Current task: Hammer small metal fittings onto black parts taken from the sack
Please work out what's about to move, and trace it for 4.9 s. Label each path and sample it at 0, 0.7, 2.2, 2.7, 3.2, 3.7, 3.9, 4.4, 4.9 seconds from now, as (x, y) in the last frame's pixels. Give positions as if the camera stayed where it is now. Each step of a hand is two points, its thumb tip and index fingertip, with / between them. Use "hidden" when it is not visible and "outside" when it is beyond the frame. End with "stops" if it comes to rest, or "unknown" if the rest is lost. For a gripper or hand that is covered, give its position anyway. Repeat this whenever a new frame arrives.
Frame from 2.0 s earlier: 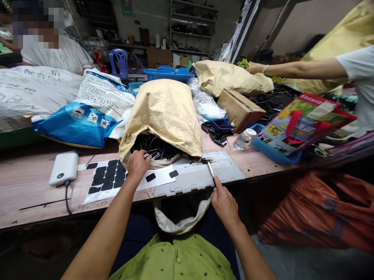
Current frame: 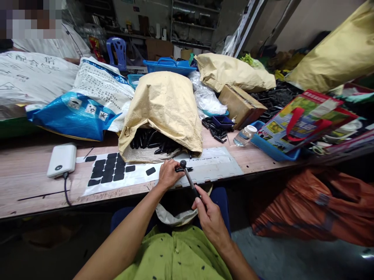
small mallet with metal shaft: (190, 180) (203, 175) (210, 171) (210, 171) (210, 172) (203, 175) (195, 181) (193, 182) (209, 176)
slim black plastic part: hidden hidden hidden (161, 147) (183, 172) (183, 172) (182, 171) (182, 171) (184, 173)
left hand: (182, 172)/(181, 170) (183, 173)/(182, 169) (178, 205)/(178, 204) (163, 149)/(160, 148) (180, 176)/(181, 172) (183, 175)/(181, 171) (182, 174)/(182, 171) (182, 174)/(182, 171) (179, 177)/(181, 171)
right hand: (196, 199)/(194, 186) (208, 193)/(207, 181) (213, 189)/(213, 177) (213, 189)/(213, 177) (214, 190)/(213, 176) (208, 198)/(208, 184) (200, 203)/(199, 189) (198, 204)/(197, 190) (211, 193)/(212, 182)

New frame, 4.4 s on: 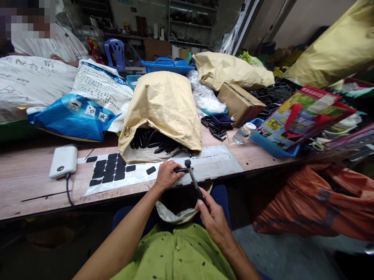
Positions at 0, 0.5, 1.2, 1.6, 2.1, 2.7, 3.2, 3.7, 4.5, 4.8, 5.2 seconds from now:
small mallet with metal shaft: (194, 180) (209, 174) (211, 172) (212, 170) (211, 171) (211, 170) (211, 172) (205, 174) (191, 178) (191, 177) (195, 175)
slim black plastic part: (182, 170) (185, 172) (184, 172) (194, 200) hidden hidden hidden hidden hidden hidden hidden
slim black plastic part: hidden hidden hidden hidden hidden (156, 149) (184, 168) stops
left hand: (183, 173)/(182, 169) (180, 176)/(182, 169) (184, 174)/(182, 171) (189, 199)/(192, 195) (175, 203)/(176, 197) (159, 151)/(156, 149) (181, 171)/(180, 167) stops
right hand: (199, 202)/(197, 188) (212, 191)/(213, 180) (214, 190)/(213, 176) stops

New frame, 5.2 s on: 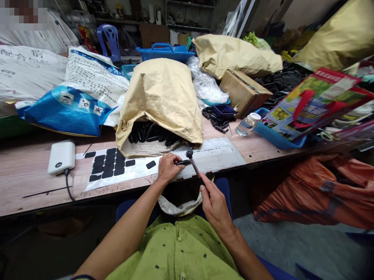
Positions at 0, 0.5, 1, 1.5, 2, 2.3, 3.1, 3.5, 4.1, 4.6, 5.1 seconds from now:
small mallet with metal shaft: (196, 169) (211, 161) (212, 160) (212, 160) (213, 160) (212, 160) (217, 161) (192, 171) (194, 171) (214, 159) (213, 159)
slim black plastic part: (183, 163) (184, 163) (184, 164) (181, 197) hidden hidden hidden hidden hidden hidden hidden
slim black plastic part: hidden hidden hidden hidden hidden (165, 138) (184, 163) stops
left hand: (183, 165)/(182, 162) (182, 166)/(181, 162) (183, 165)/(181, 162) (179, 200)/(179, 197) (173, 148)/(171, 147) (168, 140)/(166, 140) (183, 166)/(182, 163) stops
right hand: (203, 187)/(199, 172) (216, 177)/(214, 164) (217, 177)/(215, 165) (216, 177)/(215, 165) (217, 177)/(216, 164) (217, 177)/(216, 165) (217, 177)/(218, 165) (201, 188)/(196, 174) (202, 188)/(198, 173) (217, 175)/(216, 163) (215, 176)/(215, 164)

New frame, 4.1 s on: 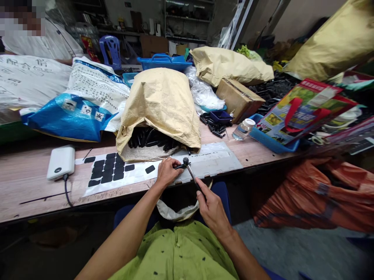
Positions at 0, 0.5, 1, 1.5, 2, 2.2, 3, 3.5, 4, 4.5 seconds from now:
small mallet with metal shaft: (192, 175) (211, 163) (210, 163) (211, 163) (211, 163) (211, 163) (211, 164) (209, 170) (189, 174) (196, 171)
slim black plastic part: (182, 166) (182, 167) (182, 166) (186, 203) hidden hidden hidden hidden hidden hidden
slim black plastic part: hidden hidden hidden hidden hidden (169, 147) (179, 168) stops
left hand: (181, 169)/(181, 165) (181, 170)/(180, 166) (182, 168)/(181, 165) (182, 205)/(185, 202) (178, 176)/(178, 174) (172, 148)/(168, 145) (180, 169)/(180, 165) stops
right hand: (200, 192)/(196, 176) (215, 179)/(214, 167) (213, 179)/(213, 168) (214, 180)/(213, 168) (214, 180)/(213, 168) (214, 180)/(213, 168) (214, 180)/(213, 168) (210, 183)/(210, 169) (197, 185)/(193, 172) (202, 183)/(200, 171)

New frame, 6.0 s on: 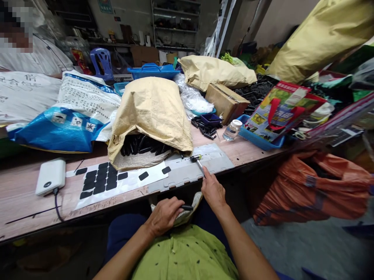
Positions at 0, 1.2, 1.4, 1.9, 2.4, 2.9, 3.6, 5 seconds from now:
small mallet with metal shaft: (200, 167) (201, 167) (200, 166) (200, 167) (187, 174) (185, 174) (205, 165) (203, 166)
slim black plastic part: hidden (155, 153) (153, 156) (176, 169) (175, 169) (175, 169) (176, 169) (180, 174)
left hand: (180, 206)/(185, 202) (158, 154)/(154, 154) (155, 159)/(152, 158) (176, 171)/(174, 168) (176, 171)/(175, 168) (176, 171)/(175, 168) (173, 172)/(175, 167) (176, 179)/(178, 175)
right hand: (205, 179)/(204, 167) (205, 179)/(204, 167) (205, 179)/(204, 167) (205, 179)/(204, 167) (189, 185)/(187, 172) (190, 186)/(185, 172) (208, 179)/(206, 167) (205, 180)/(205, 168)

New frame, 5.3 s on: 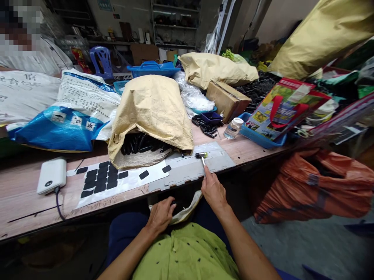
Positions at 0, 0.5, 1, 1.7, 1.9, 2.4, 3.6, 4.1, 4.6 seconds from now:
small mallet with metal shaft: (204, 164) (204, 164) (204, 164) (202, 170) (192, 175) (180, 178) (198, 162) stops
slim black plastic part: hidden hidden (162, 147) (172, 167) (172, 168) (171, 168) (172, 168) (176, 200) hidden
left hand: (175, 204)/(177, 201) (175, 173)/(176, 174) (164, 148)/(161, 145) (174, 170)/(172, 166) (174, 170)/(173, 166) (173, 170)/(173, 167) (174, 170)/(173, 166) (176, 203)/(177, 200) (174, 202)/(176, 200)
right hand: (205, 179)/(206, 166) (206, 178)/(206, 166) (206, 179)/(206, 166) (202, 184)/(203, 169) (192, 186)/(191, 175) (185, 186)/(180, 172) (200, 172)/(199, 164) (200, 165)/(200, 164) (200, 165)/(201, 164)

